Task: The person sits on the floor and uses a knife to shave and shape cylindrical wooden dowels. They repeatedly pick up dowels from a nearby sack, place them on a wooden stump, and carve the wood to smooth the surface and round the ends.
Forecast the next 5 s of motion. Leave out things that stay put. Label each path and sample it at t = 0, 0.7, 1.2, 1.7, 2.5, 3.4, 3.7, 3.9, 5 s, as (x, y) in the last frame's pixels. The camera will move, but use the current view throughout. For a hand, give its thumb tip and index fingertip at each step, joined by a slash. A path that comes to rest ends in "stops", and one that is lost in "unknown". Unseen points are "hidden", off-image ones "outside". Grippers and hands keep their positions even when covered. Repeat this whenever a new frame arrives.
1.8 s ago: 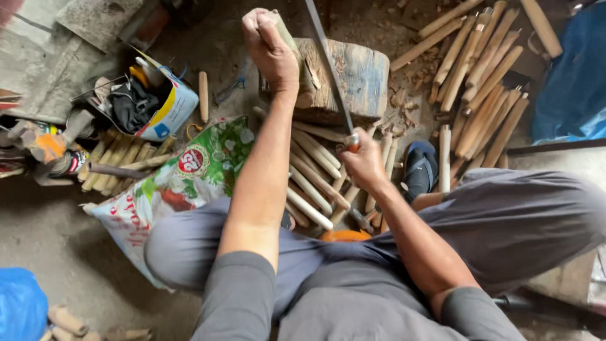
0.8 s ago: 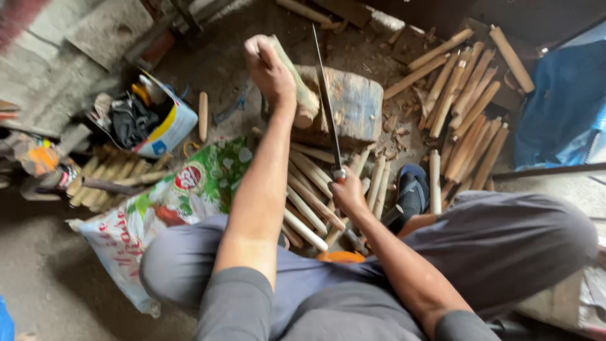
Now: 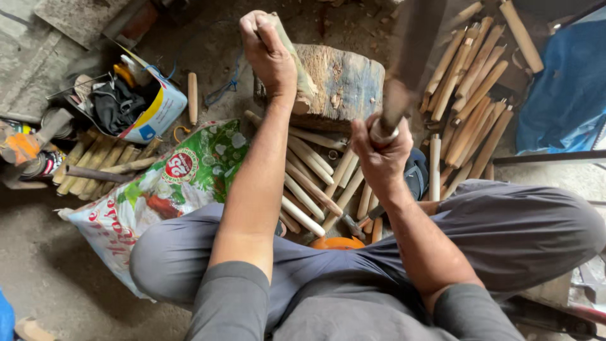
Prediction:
machete with orange handle: (407, 66) (310, 79) (321, 88) (443, 56) (322, 80) (355, 56) (316, 84) (320, 74) (320, 72)
left hand: (259, 19)/(266, 17) (265, 21)/(269, 18) (263, 24)/(269, 29) (265, 17)/(269, 18) (265, 17)/(268, 15) (257, 23)/(262, 24) (266, 16)/(274, 18) (262, 21)/(266, 21) (265, 29)/(272, 26)
right hand: (360, 133)/(369, 136) (327, 148)/(325, 148) (333, 141)/(338, 145) (348, 133)/(354, 139) (320, 157)/(322, 156) (341, 141)/(351, 144) (322, 153)/(325, 142) (323, 166)/(329, 162) (329, 146)/(332, 146)

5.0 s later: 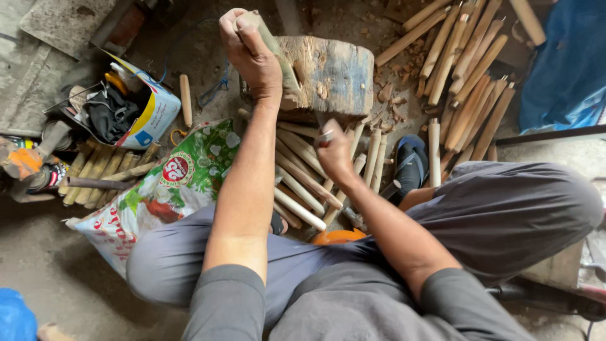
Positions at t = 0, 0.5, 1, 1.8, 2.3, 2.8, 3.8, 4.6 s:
machete with orange handle: (305, 66) (361, 49) (326, 58) (304, 75) (333, 55) (311, 73) (338, 52) (307, 82)
thick wooden branch piece with knobby end: (276, 57) (273, 48) (274, 59) (273, 53) (274, 52) (244, 66) (285, 82) (273, 68)
left hand: (240, 28)/(248, 23) (236, 30)/(242, 21) (239, 26)/(241, 19) (236, 21)/(242, 17) (238, 24)/(243, 20) (189, 42)/(200, 34) (278, 78)/(269, 44) (220, 25)/(241, 29)
right hand: (320, 140)/(324, 140) (332, 125)/(339, 132) (330, 134)/(336, 140) (319, 141)/(321, 140) (327, 128)/(334, 135) (324, 154)/(331, 151) (337, 146)/(343, 143) (324, 159)/(334, 156)

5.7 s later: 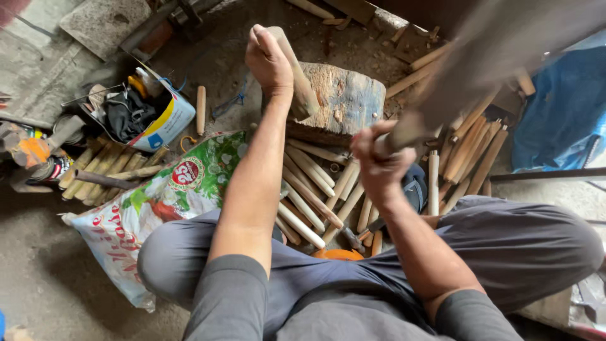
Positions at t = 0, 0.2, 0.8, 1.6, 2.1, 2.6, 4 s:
machete with orange handle: (469, 66) (318, 87) (329, 89) (335, 84) (335, 89) (328, 91) (324, 91)
thick wooden branch piece with knobby end: (295, 74) (297, 74) (314, 71) (306, 62) (316, 71) (306, 71) (304, 68)
left hand: (256, 26)/(270, 39) (261, 22)/(276, 29) (279, 23)/(291, 39) (279, 26)/(290, 42) (284, 27)/(295, 40) (284, 27)/(290, 39) (291, 26)/(294, 33)
right hand: (367, 141)/(360, 149) (333, 167)/(334, 163) (337, 162)/(340, 161) (332, 174)/(337, 173) (332, 166)/(336, 165) (329, 173)/(336, 165) (339, 145)/(345, 143)

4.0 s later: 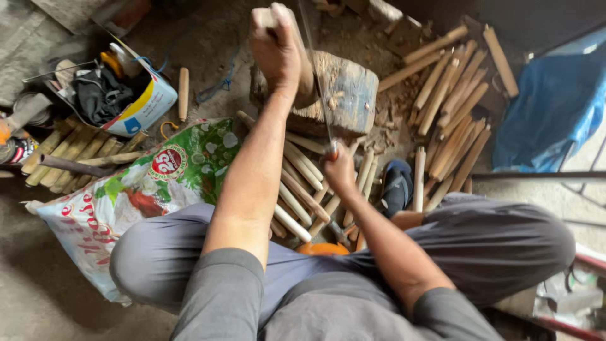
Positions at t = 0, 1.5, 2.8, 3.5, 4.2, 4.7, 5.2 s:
machete with orange handle: (318, 83) (331, 74) (323, 83) (345, 80) (371, 64) (340, 91) (311, 83)
thick wooden branch piece with knobby end: (299, 59) (322, 96) (304, 107) (309, 126) (306, 113) (293, 101) (279, 85)
left hand: (286, 13)/(289, 20) (318, 136)/(310, 119) (309, 128)/(291, 112) (312, 130)/(295, 114) (310, 131)/(293, 114) (287, 119)/(278, 109) (264, 88)/(246, 72)
right hand: (332, 141)/(339, 138) (326, 165)/(327, 162) (330, 173)/(334, 167) (343, 175)/(347, 171) (354, 157)/(357, 155) (332, 174)/(333, 173) (323, 164)/(332, 159)

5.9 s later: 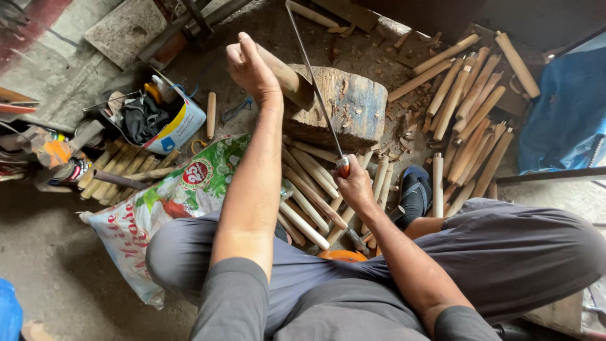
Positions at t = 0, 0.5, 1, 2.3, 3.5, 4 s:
machete with orange handle: (317, 95) (393, 75) (327, 91) (321, 82) (323, 73) (328, 86)
thick wooden branch piece with knobby end: (282, 76) (296, 70) (295, 85) (295, 63) (291, 54) (304, 67)
left hand: (246, 31)/(256, 51) (262, 37)/(268, 50) (261, 35)/(269, 50) (272, 27)/(282, 38) (271, 33)/(283, 44) (281, 30)/(289, 45)
right hand: (334, 167)/(345, 165) (361, 148)/(372, 153) (347, 166)/(353, 161) (331, 164)/(333, 152) (334, 155)/(340, 149) (332, 170)/(335, 164)

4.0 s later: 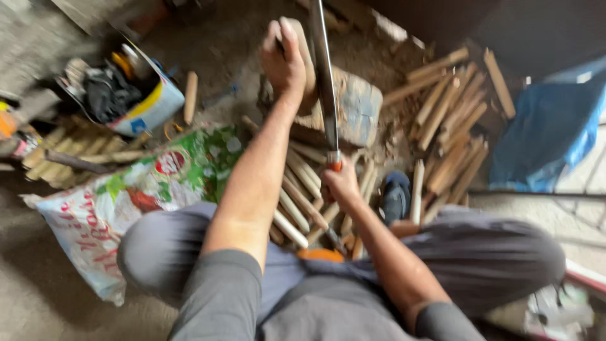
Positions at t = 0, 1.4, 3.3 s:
machete with orange handle: (326, 85) (385, 73) (327, 85)
thick wooden branch piece with knobby end: (305, 64) (315, 74) (315, 64)
left hand: (285, 22)/(291, 39) (299, 26)/(298, 45) (295, 20)/(296, 35)
right hand: (323, 172)/(327, 166) (356, 147)/(365, 150) (336, 165)/(336, 161)

